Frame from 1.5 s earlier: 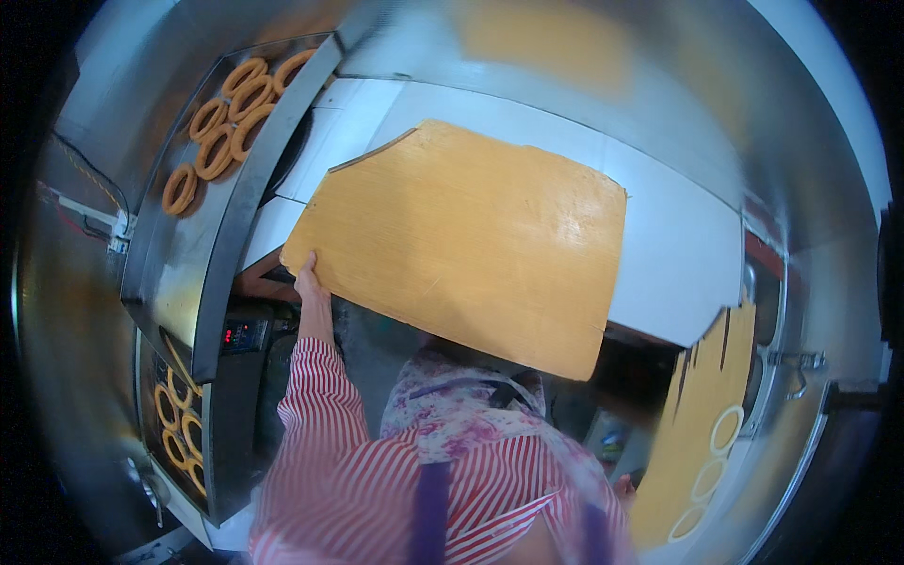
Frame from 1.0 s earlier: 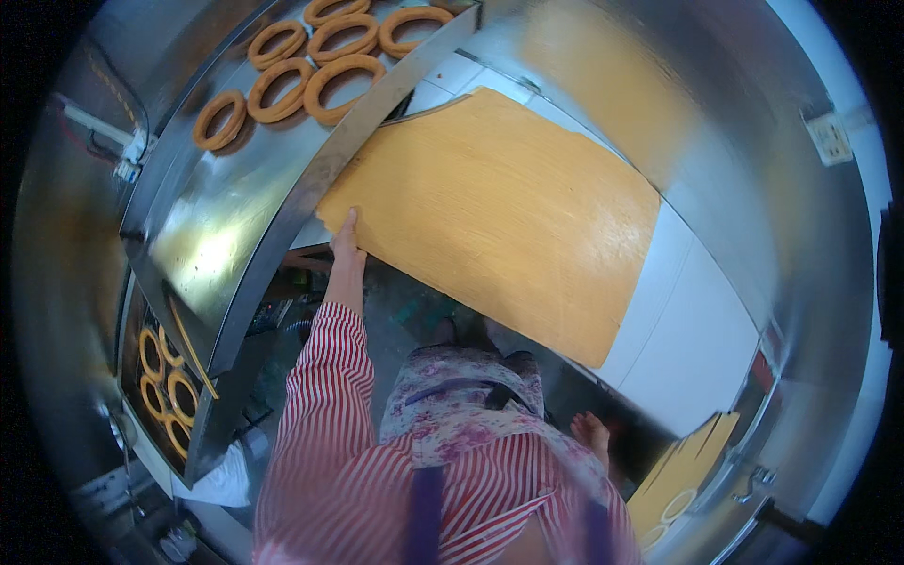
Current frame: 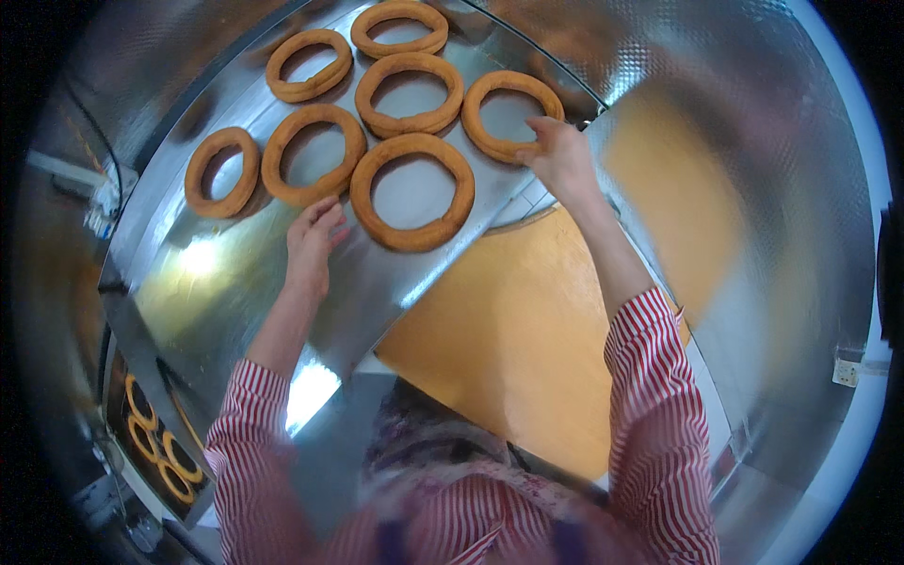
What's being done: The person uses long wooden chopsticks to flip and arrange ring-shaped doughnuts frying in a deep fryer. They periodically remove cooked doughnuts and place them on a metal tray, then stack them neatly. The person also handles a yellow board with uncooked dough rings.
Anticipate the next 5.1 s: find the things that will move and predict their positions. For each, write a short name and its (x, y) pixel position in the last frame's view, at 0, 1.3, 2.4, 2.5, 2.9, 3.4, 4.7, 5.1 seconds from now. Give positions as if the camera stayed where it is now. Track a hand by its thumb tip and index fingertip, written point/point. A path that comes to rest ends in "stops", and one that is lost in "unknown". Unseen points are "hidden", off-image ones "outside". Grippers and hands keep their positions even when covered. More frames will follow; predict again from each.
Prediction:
fried ring doughnut: (412, 191) (412, 192) (532, 130) (533, 128) (531, 115) stops
fried ring doughnut: (511, 116) (524, 128) stops
fried ring doughnut: (408, 96) (408, 96) (408, 96) (408, 96) (416, 105) (411, 72) (539, 100) (539, 100)
fried ring doughnut: (400, 28) (400, 28) (400, 28) (400, 28) (400, 28) (400, 28) (414, 55) (416, 79)
left hand: (335, 207)/(336, 201) (348, 197)/(356, 196) (472, 119)/(480, 124) (470, 119)/(477, 124) (374, 59)/(369, 69) (372, 23)/(378, 39) (438, 77)/(431, 66) (288, 96)/(289, 91)
right hand: (528, 155)/(534, 128) (482, 180)/(486, 183) (584, 117)/(590, 115) (590, 116)/(597, 111) (453, 149)/(457, 144) (445, 116)/(458, 96) (535, 243)/(538, 226) (443, 171)/(448, 151)

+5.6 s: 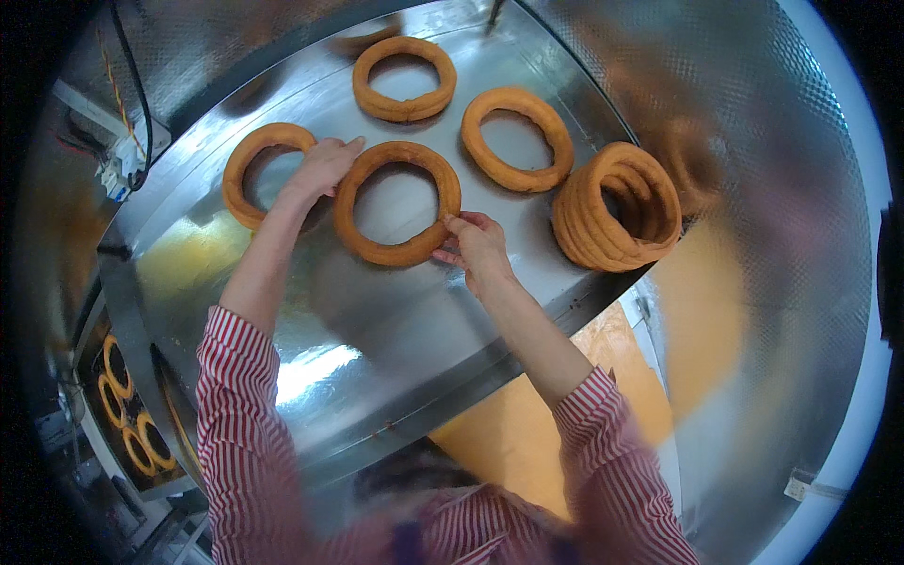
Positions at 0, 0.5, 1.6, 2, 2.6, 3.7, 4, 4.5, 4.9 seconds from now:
fried ring doughnut: (517, 138) (517, 138) (518, 137) (500, 147) (478, 158) stops
fried ring doughnut: (397, 202) (520, 110) (412, 258) (412, 258) (408, 256) (484, 135) (483, 135) (504, 82) (493, 120)
left hand: (361, 134)/(350, 158) (459, 73)/(464, 93) (344, 194)/(347, 193) (374, 161)/(378, 155) (342, 242)/(353, 244) (416, 138)/(419, 126) (412, 135)/(416, 119) (415, 92)/(421, 68) (428, 125)/(431, 109)
right hand: (455, 210)/(457, 211) (577, 87)/(596, 87) (509, 181)/(513, 161) (550, 117)/(540, 105) (470, 268)/(473, 249) (553, 149)/(556, 152) (550, 154)/(565, 146) (600, 89)/(587, 105) (552, 142)/(565, 128)

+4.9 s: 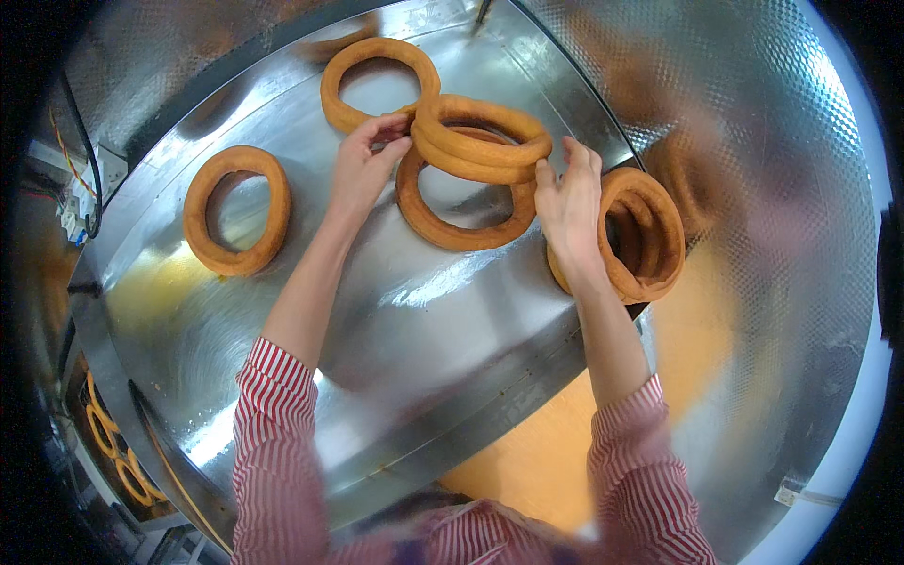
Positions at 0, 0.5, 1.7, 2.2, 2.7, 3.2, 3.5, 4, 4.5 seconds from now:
fried ring doughnut: (480, 138) (478, 142) (537, 106) stops
fried ring doughnut: (380, 86) (380, 86) (374, 84) (406, 200) (395, 231) (395, 231) (395, 231) (395, 231) (387, 209)
fried ring doughnut: (236, 209) (236, 209) (236, 209) (236, 209) (236, 209) (245, 205) (258, 149) (401, 205) (388, 193)
left hand: (405, 144)/(408, 125) (426, 119)/(418, 123) (407, 123)/(399, 98) (447, 243)/(435, 227) (180, 176)/(174, 172) (188, 169)/(204, 184) (155, 163)/(176, 159) (309, 218)/(307, 202) (337, 265)/(323, 247)
right hand: (547, 165)/(561, 147) (535, 123)/(539, 137) (506, 407)/(508, 386) (475, 398)/(471, 370) (422, 383)/(414, 344) (280, 228)/(289, 215) (347, 172)/(348, 165) (488, 228)/(489, 209) (467, 241)/(461, 224)

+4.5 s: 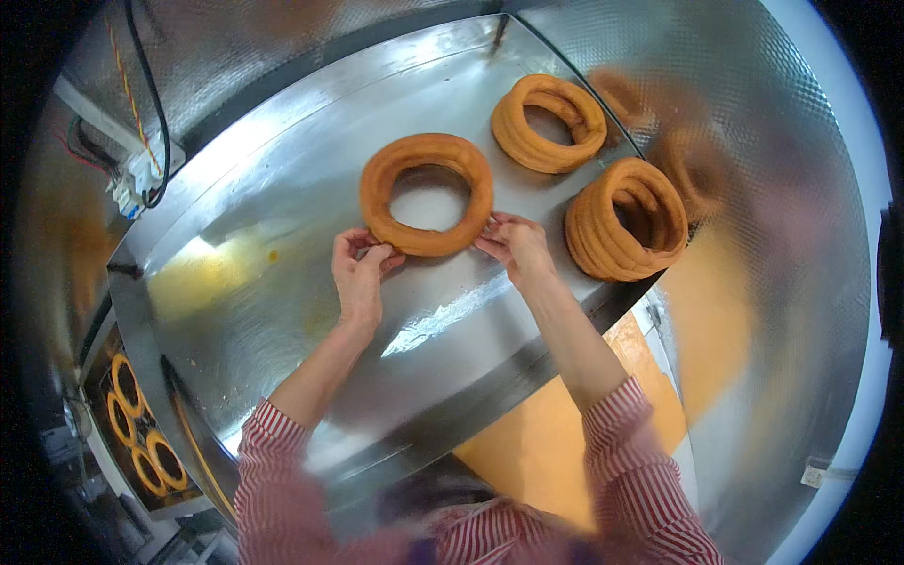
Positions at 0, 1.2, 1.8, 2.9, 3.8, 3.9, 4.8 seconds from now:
fried ring doughnut: (427, 202) (444, 105) stops
fried ring doughnut: (427, 191) (450, 87) stops
long wooden chopsticks: (205, 466) (205, 466) (221, 461) (97, 338) (155, 433) (153, 434) (143, 443)
golden ring doughnut: (147, 470) (147, 470) (147, 470) (147, 470) (146, 430) (143, 430) (153, 423)
golden ring doughnut: (167, 459) (167, 459) (167, 459) (167, 459) (167, 459) (167, 459) (148, 437)
left hand: (384, 244)/(372, 229) (147, 533)/(140, 497) outside/(344, 564) (306, 551)/(310, 551) (223, 517)/(226, 514) (227, 518)/(229, 516) (242, 518)/(244, 515)
right hand: (497, 227)/(491, 215) (435, 490)/(434, 479) (254, 455)/(229, 441) (75, 375)/(83, 333) (174, 414)/(175, 415) (174, 415)/(175, 417) (150, 414)/(156, 409)

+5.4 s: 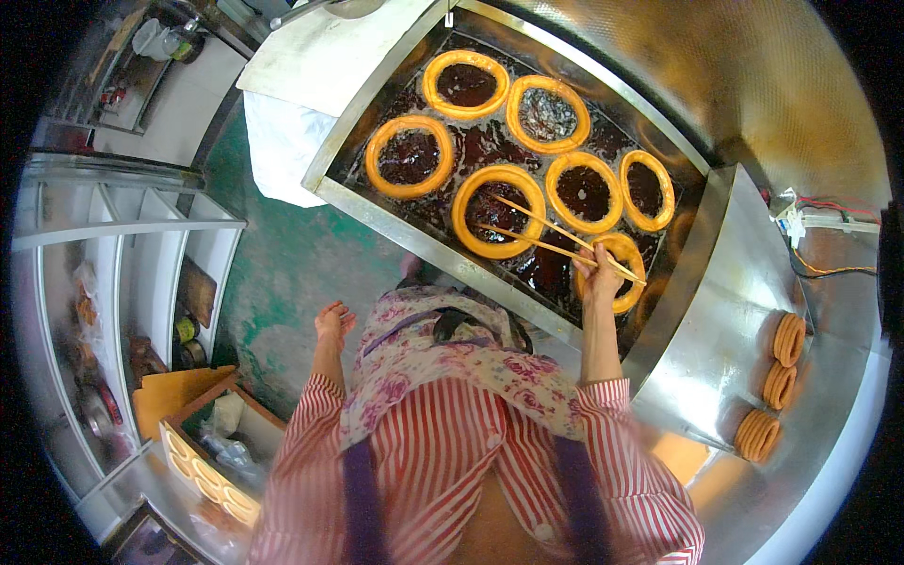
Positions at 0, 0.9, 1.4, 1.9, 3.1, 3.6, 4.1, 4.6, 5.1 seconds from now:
long wooden chopsticks: (562, 243) (601, 325) (552, 132) (519, 127) (629, 190) (592, 155) (617, 214) (661, 216) (645, 143)
golden ring doughnut: (548, 114) (548, 114) (548, 114) (548, 114) (561, 121) (553, 120) (558, 136) (552, 126) (552, 126)
left hand: (341, 306)/(340, 302) (353, 273)/(355, 267) (328, 290)/(332, 284) (305, 297)/(306, 293) (340, 311)/(341, 306) (338, 320)/(338, 313) (342, 294)/(343, 289) (345, 293)/(346, 287) (354, 302)/(355, 297)
right hand: (601, 244)/(597, 244) (629, 335)/(625, 335) (580, 133)/(579, 138) (549, 148)/(543, 144) (658, 194)/(656, 197) (628, 182)/(621, 182) (648, 236)/(643, 236) (672, 210)/(672, 211) (655, 137)/(653, 137)

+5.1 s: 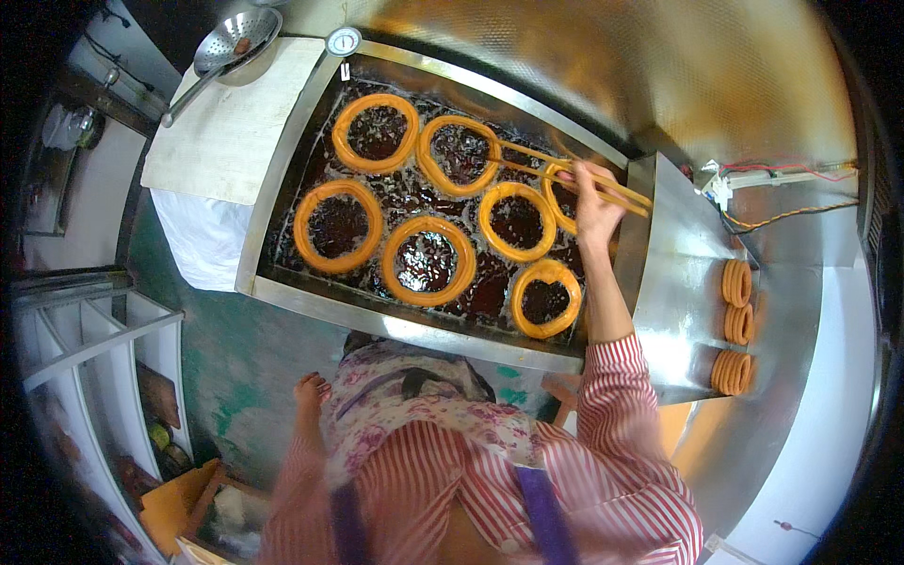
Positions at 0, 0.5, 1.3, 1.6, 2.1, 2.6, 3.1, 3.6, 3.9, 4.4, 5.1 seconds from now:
long wooden chopsticks: (572, 174) (532, 112) (526, 96) (533, 88) (545, 106) (519, 96) (524, 99) (520, 93) (518, 83) (515, 76) (535, 92)
left hand: (318, 377)/(316, 371) (327, 388)/(326, 382) (326, 389)/(324, 383) (323, 389)/(321, 385) (328, 387)/(326, 381) (328, 385)/(327, 380) (329, 385)/(327, 381) (330, 385)/(330, 382) (328, 390)/(327, 386) stops
right hand: (582, 167)/(579, 164) (521, 102)/(522, 104) (527, 81)/(529, 82) (536, 71)/(538, 72) (539, 90)/(541, 93) (509, 86)/(510, 87) (517, 87)/(519, 87) (513, 86)/(515, 85) (513, 71)/(516, 72) (512, 59)/(515, 61) (526, 80)/(528, 80)

